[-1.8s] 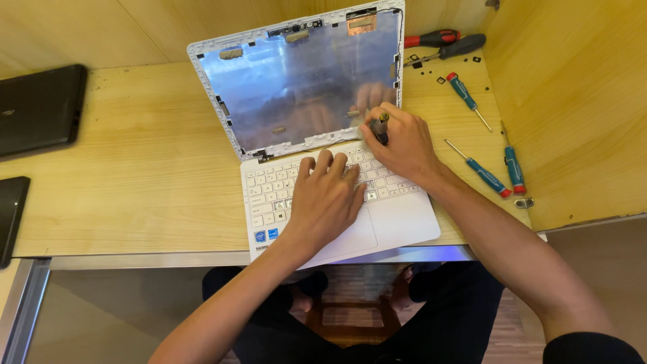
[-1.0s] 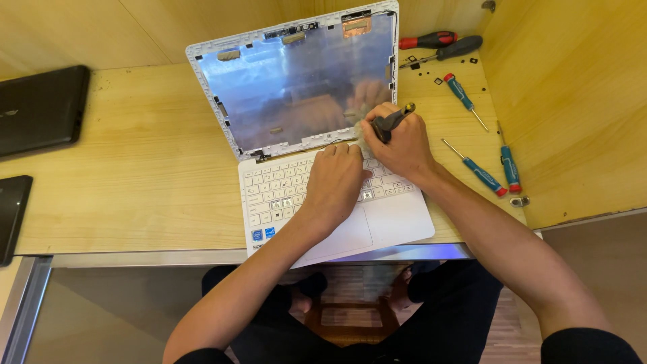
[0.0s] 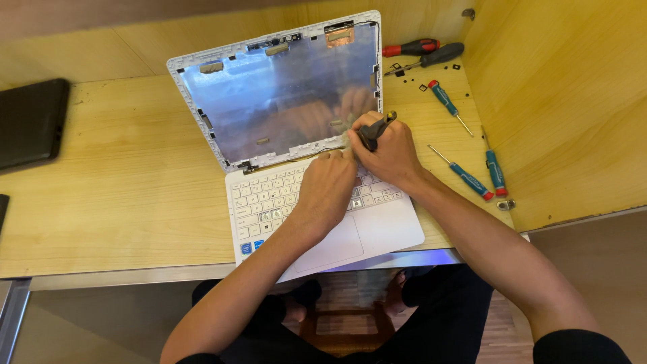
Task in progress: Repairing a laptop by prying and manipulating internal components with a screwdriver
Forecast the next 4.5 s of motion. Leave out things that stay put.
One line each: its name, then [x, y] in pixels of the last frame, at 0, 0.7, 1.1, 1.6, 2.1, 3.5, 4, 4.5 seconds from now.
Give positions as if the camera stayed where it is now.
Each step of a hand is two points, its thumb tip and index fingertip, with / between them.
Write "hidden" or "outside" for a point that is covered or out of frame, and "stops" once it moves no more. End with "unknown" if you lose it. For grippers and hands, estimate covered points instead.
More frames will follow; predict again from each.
black-handled brush with gold tip: [370, 133] [370, 132] [371, 132] [370, 133] [368, 136] [351, 155] [358, 143] [355, 148]
left hand: [355, 182]/[346, 168] [356, 182]/[347, 172] [357, 179]/[347, 170] [353, 180]/[352, 164] [355, 184]/[348, 176] [318, 171]/[314, 165] [335, 191]/[331, 189] [339, 196]/[332, 195]
right hand: [349, 130]/[355, 135] [349, 130]/[355, 137] [348, 130]/[355, 136] [350, 131]/[356, 137] [350, 134]/[357, 137] [342, 177]/[358, 174] [350, 150]/[371, 153] [350, 161]/[367, 159]

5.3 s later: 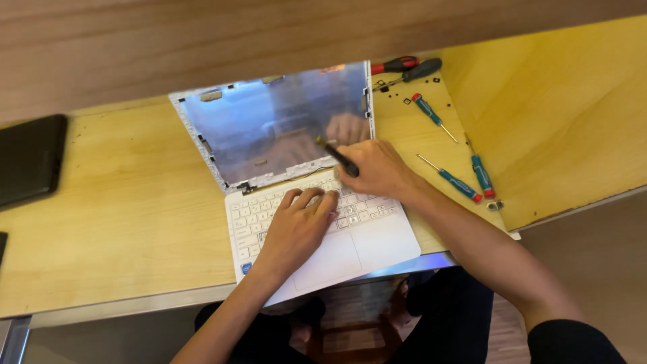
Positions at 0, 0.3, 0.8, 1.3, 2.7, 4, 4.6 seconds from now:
black-handled brush with gold tip: [344, 163] [338, 170] [335, 160] [324, 171] [332, 171] [347, 175] [346, 181]
right hand: [340, 173]/[348, 167] [343, 182]/[349, 174] [340, 172]/[350, 161] [338, 179]/[345, 171] [343, 179]/[349, 171] [337, 192]/[358, 186] [339, 195]/[355, 187]

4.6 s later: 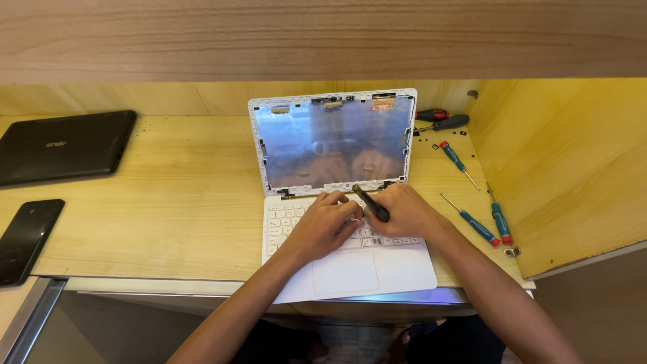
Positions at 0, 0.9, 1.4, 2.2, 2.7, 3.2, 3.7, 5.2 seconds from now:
black-handled brush with gold tip: [375, 207] [371, 191] [378, 196] [394, 181] [390, 182] [386, 184] [389, 180] [389, 169]
left hand: [357, 224]/[356, 220] [360, 226]/[358, 222] [367, 226]/[366, 225] [382, 211]/[380, 206] [374, 216]/[374, 211] [386, 233]/[373, 220] [382, 242]/[376, 220] [390, 218]/[381, 204]
right hand: [367, 219]/[383, 214] [369, 200]/[380, 198] [369, 213]/[388, 209] [385, 181]/[400, 185] [386, 185]/[395, 184] [385, 192]/[390, 183] [382, 185]/[392, 185] [381, 177]/[391, 174]

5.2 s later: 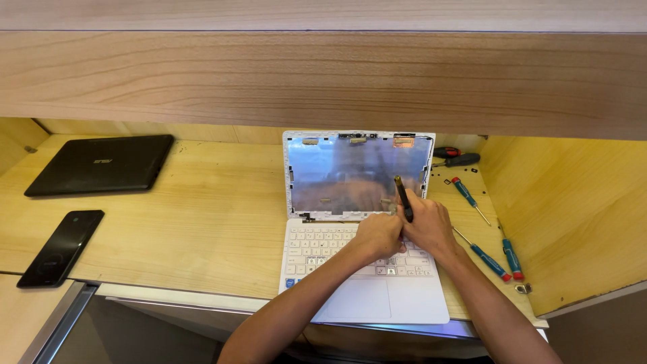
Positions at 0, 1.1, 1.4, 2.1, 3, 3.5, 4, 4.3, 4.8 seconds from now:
left hand: [404, 250]/[395, 236] [406, 251]/[401, 241] [396, 251]/[390, 256] [394, 245]/[392, 254] [400, 249]/[394, 246] [400, 247]/[395, 244] [400, 256]/[399, 254] stops

